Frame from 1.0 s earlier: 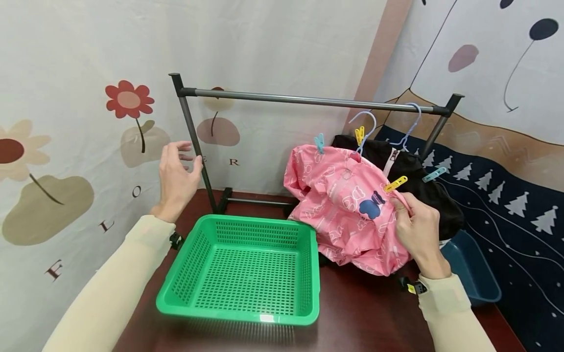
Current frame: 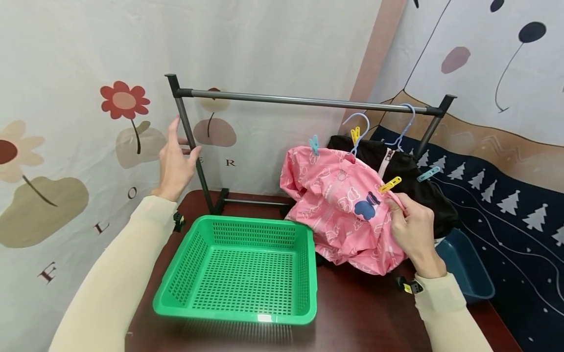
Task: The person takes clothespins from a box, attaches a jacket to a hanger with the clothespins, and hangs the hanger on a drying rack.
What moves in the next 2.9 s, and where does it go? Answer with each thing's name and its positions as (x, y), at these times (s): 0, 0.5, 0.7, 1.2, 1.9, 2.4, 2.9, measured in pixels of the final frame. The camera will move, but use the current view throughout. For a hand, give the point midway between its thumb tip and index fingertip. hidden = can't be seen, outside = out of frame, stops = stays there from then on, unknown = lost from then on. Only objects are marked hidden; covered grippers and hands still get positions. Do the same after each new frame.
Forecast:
pink jacket clipped to a blue hanger: (344, 205) (343, 206) (343, 203) (339, 192) (323, 176) (310, 182) hidden
right hand: (381, 196) (382, 197) (381, 195) (379, 181) (360, 159) (347, 163) unknown

